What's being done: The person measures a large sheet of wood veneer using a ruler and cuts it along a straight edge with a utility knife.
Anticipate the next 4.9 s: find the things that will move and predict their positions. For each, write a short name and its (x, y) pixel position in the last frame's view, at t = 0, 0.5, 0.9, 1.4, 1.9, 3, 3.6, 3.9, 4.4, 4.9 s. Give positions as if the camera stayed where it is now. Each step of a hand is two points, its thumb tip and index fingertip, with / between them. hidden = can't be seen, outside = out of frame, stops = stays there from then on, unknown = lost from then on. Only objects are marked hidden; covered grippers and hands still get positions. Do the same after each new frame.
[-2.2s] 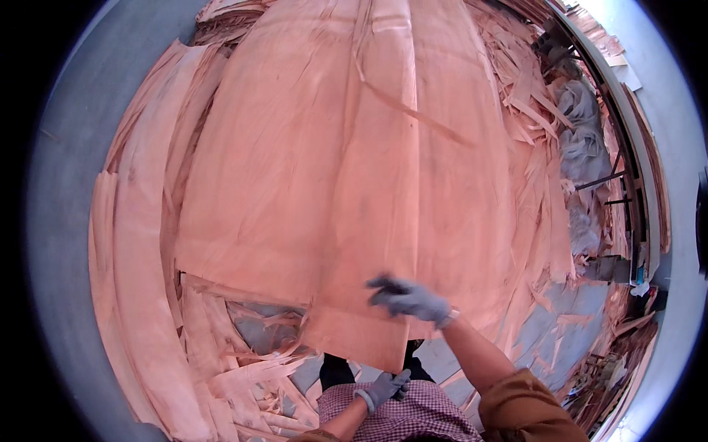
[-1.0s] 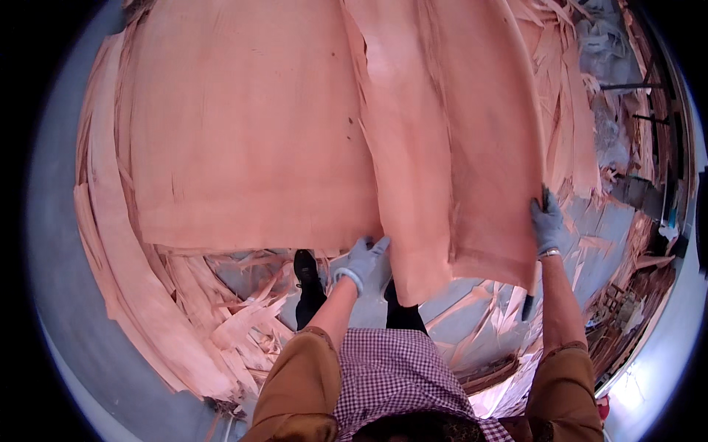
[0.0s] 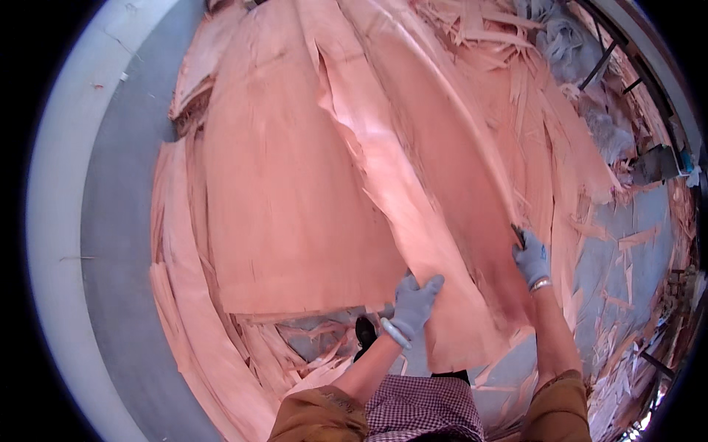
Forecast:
large pink wood veneer sheet: (415, 155) (521, 120) (542, 117) (610, 106) (660, 128) hidden hidden hidden hidden hidden
left hand: (441, 278)/(439, 275) (624, 259)/(617, 244) (645, 265)/(643, 263) (686, 252)/(682, 249) unknown

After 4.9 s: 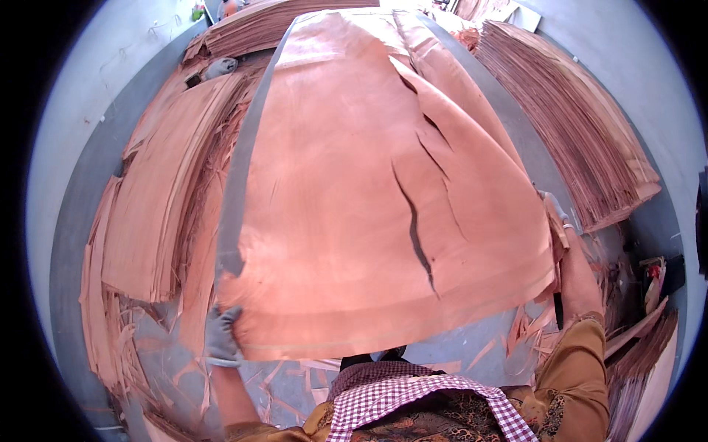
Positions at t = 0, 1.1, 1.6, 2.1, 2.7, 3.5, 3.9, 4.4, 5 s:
large pink wood veneer sheet: (376, 160) (346, 126) (387, 151) (373, 111) (376, 114) (383, 116) (404, 111) (409, 124) (398, 156)
long blue rod with black handle: hidden (518, 272) hidden hidden hidden (526, 224) (527, 149) (511, 136) (502, 151)
black utility knife: hidden (540, 209) (522, 271) (544, 248) (554, 256) (540, 243) (575, 270) (555, 251) (533, 231)
left hand: (236, 311)/(232, 304) (209, 262)/(205, 256) (225, 306)/(226, 304) (243, 289)/(245, 293) (263, 318)/(257, 320) (273, 268)/(268, 268) (269, 267)/(265, 267) (264, 268)/(257, 268) (244, 270)/(250, 268)

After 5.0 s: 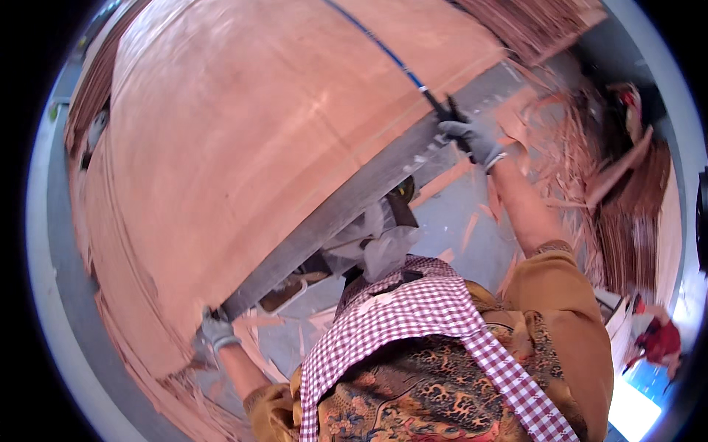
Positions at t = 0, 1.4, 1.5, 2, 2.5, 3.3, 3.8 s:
large pink wood veneer sheet: (265, 94) (234, 55) (229, 58) (206, 71) (232, 57) (269, 59) (271, 51)
long blue rod with black handle: (360, 28) (307, 8) (302, 9) (292, 9) (300, 7) (335, 26) (349, 7)
black utility knife: (455, 109) (429, 145) (427, 143) (431, 138) (426, 144) (420, 137) (444, 126)
left hand: (206, 303)/(209, 297) (221, 310)/(211, 312) (221, 311)/(211, 313) (223, 305)/(216, 309) (218, 306)/(211, 309) (212, 307)/(213, 308) (222, 302)/(217, 301)
right hand: (449, 127)/(449, 128) (418, 167)/(414, 154) (417, 166)/(413, 154) (419, 159)/(415, 146) (417, 164)/(414, 155) (411, 157)/(408, 152) (432, 145)/(433, 141)

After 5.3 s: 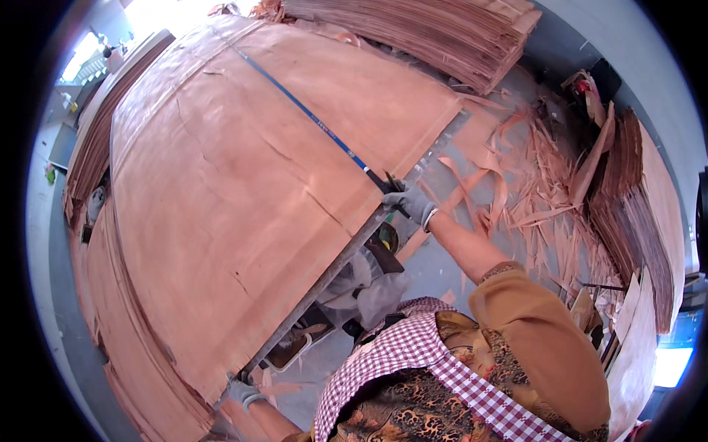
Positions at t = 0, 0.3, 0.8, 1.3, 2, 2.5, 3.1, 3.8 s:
large pink wood veneer sheet: (249, 149) (251, 159) (220, 200) stops
long blue rod with black handle: (301, 107) (302, 101) (375, 118) (306, 83) stops
black utility knife: (393, 183) (396, 180) (441, 172) (422, 289) (417, 320) (386, 298) (389, 307) hidden
left hand: (224, 368)/(228, 367) (222, 369)/(228, 369) (261, 369)/(258, 362) (316, 358)/(315, 347) (309, 384)/(317, 376) (355, 318)/(356, 303) (352, 311)/(353, 299) (367, 346)/(363, 332)
right hand: (385, 197)/(383, 189) (389, 195)/(387, 191) (437, 192)/(433, 184) (418, 297)/(419, 304) (405, 323)/(405, 316) (378, 316)/(373, 298) (380, 319)/(380, 316) (587, 205)/(584, 197)

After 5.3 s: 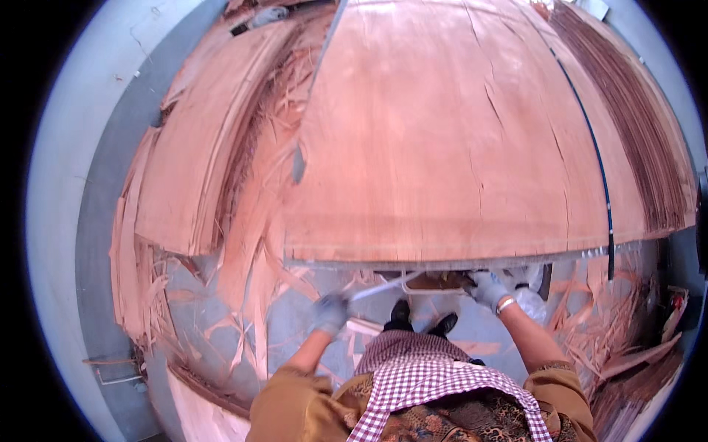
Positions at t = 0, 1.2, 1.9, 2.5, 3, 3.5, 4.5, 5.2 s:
black utility knife: (469, 283) (571, 234) (507, 113) (560, 143) (557, 144) (599, 195) (572, 219) (482, 144)
white paper tape strip: (387, 286) (553, 258) (521, 191) (546, 205) (544, 204) (579, 237) (569, 259) (518, 210)
left hand: (341, 309)/(339, 308) (540, 236)/(534, 236) (494, 123)/(488, 108) (526, 142)/(526, 128) (554, 165)/(551, 147) (549, 161)/(549, 146) (562, 246)/(562, 219) (469, 177)/(466, 159)
right hand: (462, 287)/(461, 277) (566, 245)/(559, 240) (505, 126)/(507, 130) (560, 155)/(556, 154) (558, 156)/(556, 156) (596, 206)/(589, 209) (571, 231)/(573, 230) (487, 158)/(484, 160)

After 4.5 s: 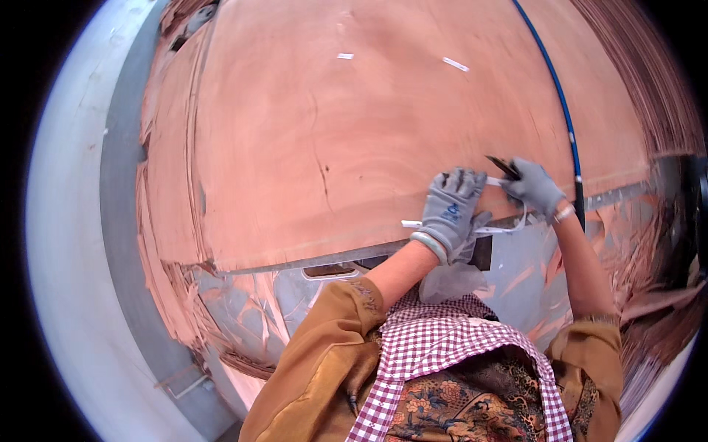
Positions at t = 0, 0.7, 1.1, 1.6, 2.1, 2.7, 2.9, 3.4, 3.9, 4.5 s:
long blue rod with black handle: (544, 53) (544, 53) (544, 53) (544, 53) (544, 53) (560, 4) outside outside (369, 32) (369, 32)
black utility knife: (503, 168) (328, 114) (328, 129) (522, 256) (608, 322) (652, 228) (664, 204) (663, 127) (626, 47) outside
white paper tape strip: (498, 230) (395, 180) (392, 182) (488, 273) (599, 317) (644, 225) (654, 204) (658, 130) (629, 60) outside
left hand: (485, 213)/(480, 174) (315, 164)/(306, 146) (323, 147)/(318, 130) (335, 153)/(327, 134) (566, 215)/(564, 189) (566, 200)/(563, 180) (550, 186)/(547, 165) (591, 197)/(587, 183) (583, 126)/(575, 122) outside
right hand: (503, 187)/(508, 184) (337, 130)/(339, 131) (339, 144)/(343, 145) (514, 269)/(508, 258) (600, 326)/(597, 322) (650, 237)/(647, 229) (662, 209)/(658, 203) (664, 135)/(661, 134) (631, 54)/(627, 52) outside

